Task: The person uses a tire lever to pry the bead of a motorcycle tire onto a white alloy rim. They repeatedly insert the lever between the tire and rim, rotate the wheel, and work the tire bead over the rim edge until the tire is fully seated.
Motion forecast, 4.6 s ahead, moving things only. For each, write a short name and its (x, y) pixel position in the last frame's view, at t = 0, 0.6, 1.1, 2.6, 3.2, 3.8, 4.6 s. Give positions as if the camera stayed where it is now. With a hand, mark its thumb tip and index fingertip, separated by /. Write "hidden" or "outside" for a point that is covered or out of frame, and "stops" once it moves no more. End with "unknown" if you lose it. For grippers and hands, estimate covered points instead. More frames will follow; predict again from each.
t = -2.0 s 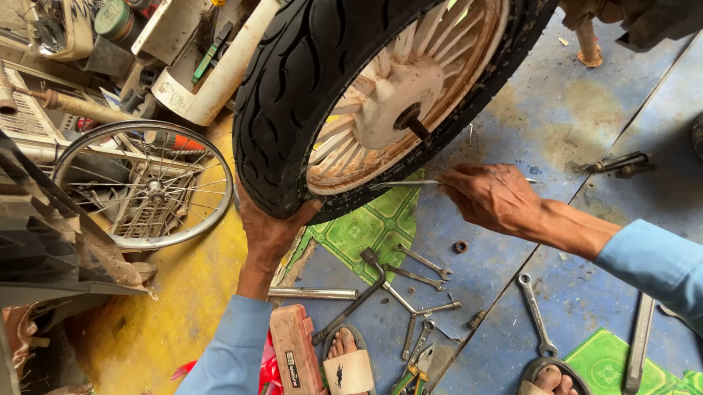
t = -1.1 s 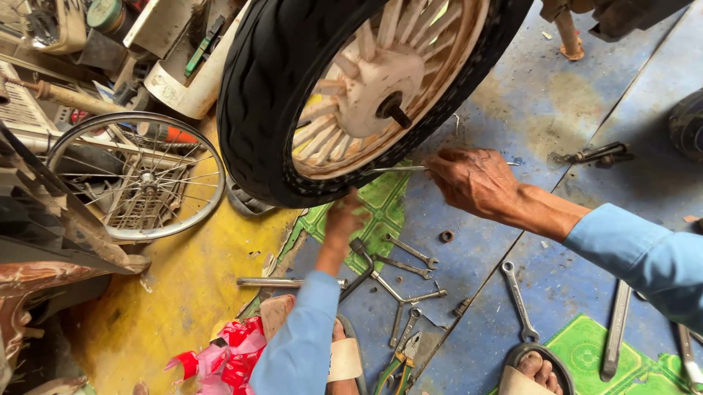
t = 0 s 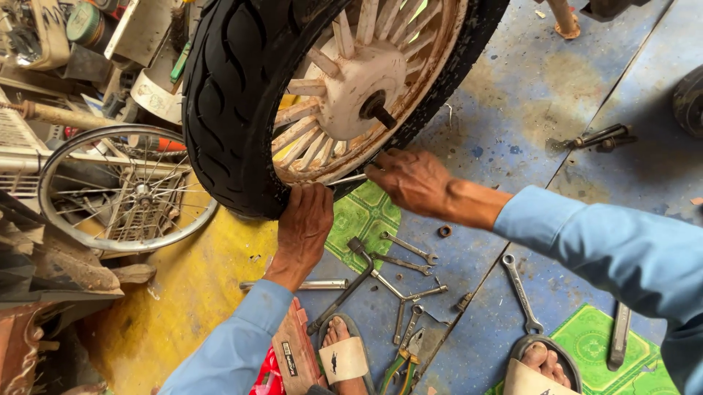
motorcycle wheel with black tire and white alloy rim: (346, 90) (342, 91) (318, 86) (296, 101) (286, 95) (280, 96) (277, 104)
flat steel tire lever: (373, 176) (314, 231) (313, 234) (444, 198) (454, 195) stops
left hand: (318, 206)/(322, 191) (324, 211)/(309, 192) (315, 200)/(289, 175) (260, 201)/(216, 156) (256, 201)/(218, 150) (244, 196)/(189, 142) (244, 200)/(210, 158)
right hand: (396, 182)/(379, 174) (313, 242)/(321, 227) (309, 245)/(317, 228) (423, 209)/(417, 199) (303, 208)/(320, 159) (296, 196)/(322, 177) (414, 225)/(404, 195)

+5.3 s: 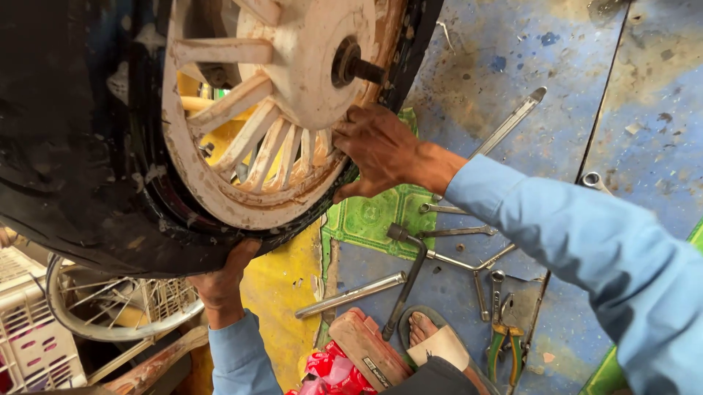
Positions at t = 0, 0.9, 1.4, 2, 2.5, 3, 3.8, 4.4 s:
motorcycle wheel with black tire and white alloy rim: (225, 110) (236, 105) (230, 109) (230, 114) (235, 118) (238, 117) (233, 103) (248, 72)
flat steel tire lever: (500, 134) (499, 148) (414, 27) (430, 62) (441, 87) (403, 152) (383, 160) (360, 248)
left hand: (254, 239)/(213, 207) (255, 240)/(213, 207) (258, 241)/(217, 212) (262, 244)/(229, 222) (260, 245)/(222, 213) (265, 239)/(225, 209) (260, 238)/(175, 201) (291, 226)/(215, 215)
right hand: (342, 200)/(349, 140) (486, 160)/(482, 148) (431, 44)/(399, 33) (406, 48)/(394, 36) (422, 111)/(384, 93) (407, 158)/(402, 131) (380, 166)/(385, 141) (349, 241)/(343, 219)

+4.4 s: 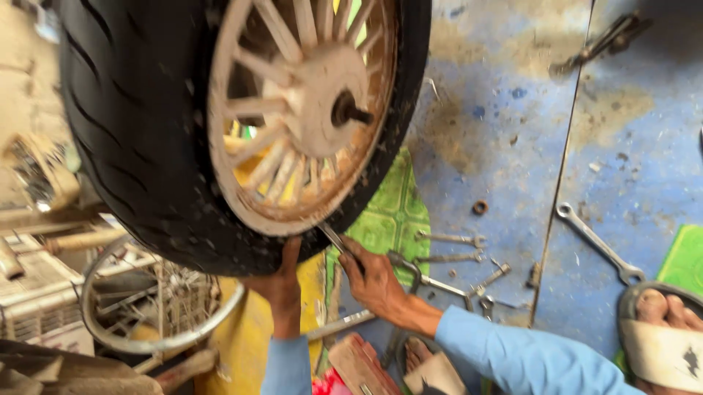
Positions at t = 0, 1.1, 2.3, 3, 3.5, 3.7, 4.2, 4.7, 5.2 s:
motorcycle wheel with black tire and white alloy rim: (269, 115) (257, 136) (253, 143) (274, 131) (271, 136) (274, 135) (295, 133) (306, 116) (306, 95)
flat steel tire lever: (349, 255) (419, 95) (344, 255) (377, 226) (404, 151) (379, 154) (377, 179) (383, 206) (366, 240)
left hand: (295, 239)/(233, 227) (302, 240)/(255, 231) (258, 249)/(145, 239) (308, 240)/(288, 230) (310, 238)/(289, 228) (309, 239)/(274, 228) (318, 237)/(294, 228) (310, 243)/(277, 221) (307, 237)/(271, 218)
right hand: (345, 257)/(341, 238) (397, 130)/(387, 121) (338, 262)/(345, 267) (377, 234)/(375, 225) (379, 176)/(402, 169) (374, 167)/(393, 158) (378, 186)/(397, 181) (374, 213)/(387, 211) (353, 238)/(359, 236)

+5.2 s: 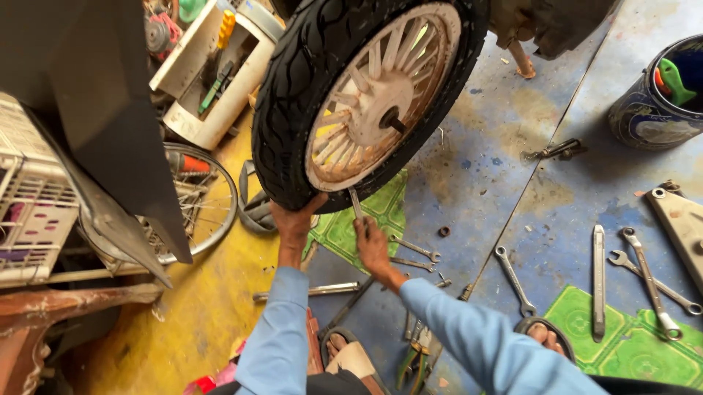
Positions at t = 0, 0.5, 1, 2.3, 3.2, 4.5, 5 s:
motorcycle wheel with black tire and white alloy rim: (368, 99) (369, 96) (368, 97) (361, 102) (360, 111) (361, 105) (363, 106)
flat steel tire lever: (360, 219) (357, 219) (336, 225) (394, 160) (378, 193) (344, 222) (333, 222)
left hand: (326, 196)/(302, 173) (325, 192)/(301, 173) (314, 164)/(268, 145) (317, 188)/(297, 174) (317, 188)/(297, 172) (333, 202)/(313, 182) (317, 186)/(278, 167)
right hand: (353, 213)/(355, 216) (349, 215)/(344, 224) (333, 224)/(327, 237) (384, 165)/(398, 164) (369, 195)/(383, 202) (342, 214)/(336, 239) (331, 220)/(333, 244)

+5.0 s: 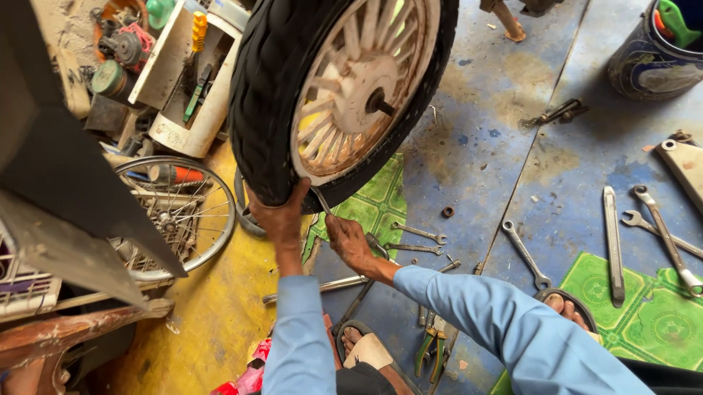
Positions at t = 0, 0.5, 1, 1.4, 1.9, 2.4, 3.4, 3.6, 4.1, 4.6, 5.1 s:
flat steel tire lever: (331, 216) (336, 212) (382, 183) (391, 144) (373, 165) (372, 195) (334, 225) (337, 225) (330, 222) (337, 218) (391, 161)
left hand: (309, 182)/(266, 167) (315, 184)/(280, 168) (315, 184)/(284, 168) (315, 185)/(283, 168) (315, 185)/(288, 169) (314, 185)/(283, 167) (316, 195)/(296, 179) (326, 198)/(304, 180) (308, 185)/(264, 168) (310, 188)/(290, 171) (313, 188)/(296, 175)
right hand: (328, 215)/(334, 238) (333, 211)/(340, 229) (374, 184)/(375, 176) (371, 154)/(370, 149) (364, 166)/(368, 168) (368, 196)/(378, 207) (331, 219)/(331, 236) (332, 219)/(332, 236) (329, 222)/(334, 242) (335, 220)/(338, 230) (379, 167)/(384, 166)

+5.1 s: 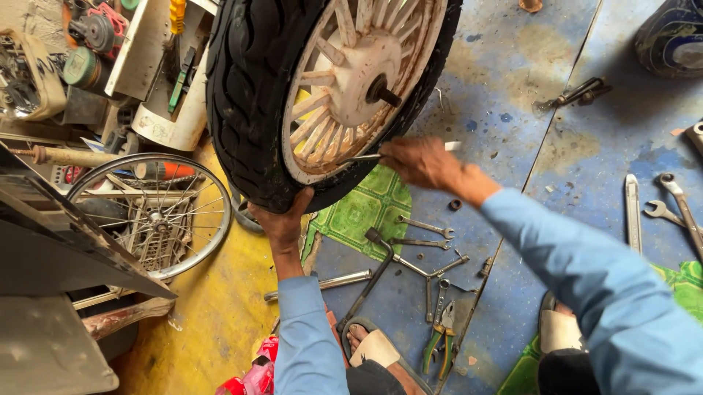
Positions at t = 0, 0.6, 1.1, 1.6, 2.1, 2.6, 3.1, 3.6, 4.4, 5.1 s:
motorcycle wheel with black tire and white alloy rim: (335, 88) (337, 85) (337, 85) (337, 85) (339, 79) (335, 77) (336, 82) (349, 67) (342, 58) (354, 53)
flat steel tire lever: (395, 154) (382, 148) (377, 184) (338, 218) (337, 216) (336, 218) (357, 220) (470, 60) outside (513, 30)
left hand: (311, 188)/(292, 175) (311, 189)/(293, 176) (309, 186)/(286, 171) (304, 188)/(275, 164) (304, 186)/(277, 159) (296, 177)/(275, 162) (296, 176)/(268, 153) (296, 95)/(213, 21) (293, 82)/outside (316, 61)/outside
right hand: (382, 161)/(387, 159) (368, 167)/(376, 160) (370, 190)/(398, 200) (332, 217)/(329, 229) (329, 212)/(334, 232) (330, 219)/(338, 234) (354, 225)/(367, 225) (462, 64)/(464, 43) outside (501, 0)/(509, 27)

